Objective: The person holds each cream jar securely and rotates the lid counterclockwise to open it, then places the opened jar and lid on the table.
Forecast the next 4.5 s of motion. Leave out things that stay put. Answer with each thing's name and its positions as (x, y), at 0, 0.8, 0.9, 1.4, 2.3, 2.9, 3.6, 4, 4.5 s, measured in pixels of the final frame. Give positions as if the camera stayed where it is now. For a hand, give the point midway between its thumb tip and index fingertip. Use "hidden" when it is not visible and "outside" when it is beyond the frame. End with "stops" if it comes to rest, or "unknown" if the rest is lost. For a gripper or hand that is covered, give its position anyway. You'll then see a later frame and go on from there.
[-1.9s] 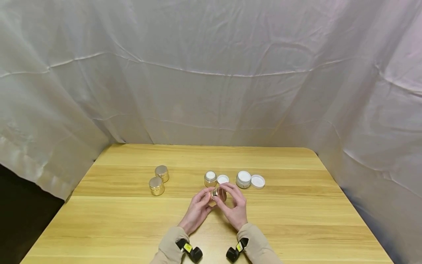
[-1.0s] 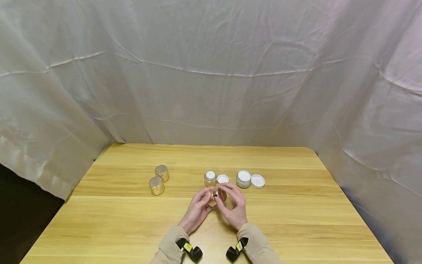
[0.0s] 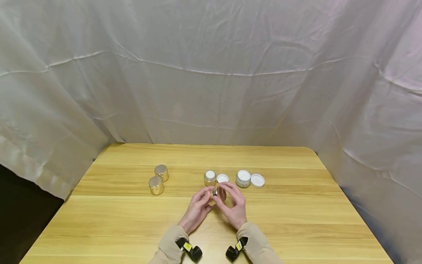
gold cream jar: (214, 195) (214, 195) (214, 195) (214, 195) (216, 195) (215, 194) (210, 192) (207, 190) (202, 187)
right hand: (218, 192) (218, 192) (218, 192) (217, 192) (225, 187) (227, 187) (227, 186) (224, 187) (217, 195)

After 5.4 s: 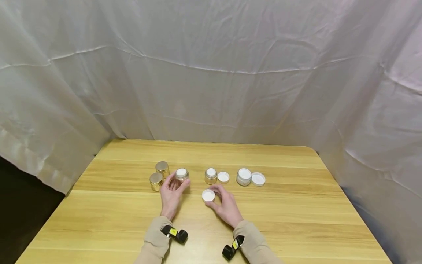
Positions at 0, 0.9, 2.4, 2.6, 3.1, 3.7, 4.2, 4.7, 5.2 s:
gold jar lid with white lining: (208, 196) (194, 183) (193, 176) stops
left hand: (184, 176) (180, 174) (181, 173) (182, 172) (182, 172) (179, 171) (166, 172) (156, 175) (152, 178)
right hand: (208, 196) (194, 182) (204, 198) stops

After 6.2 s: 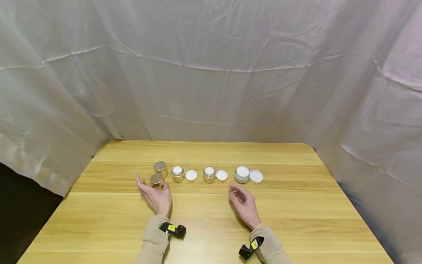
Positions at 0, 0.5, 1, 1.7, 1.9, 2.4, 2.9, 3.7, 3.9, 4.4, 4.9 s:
gold cream jar with lid: (158, 181) (162, 181) (166, 178) (183, 175) (188, 177) (200, 181) (212, 187) (218, 196) stops
left hand: (154, 178) (157, 179) (163, 177) (184, 179) (189, 180) (199, 181) (210, 185) (217, 191) stops
right hand: (230, 190) (231, 190) (231, 190) (230, 190) (231, 190) (230, 190) (230, 191) (222, 195) (219, 195) stops

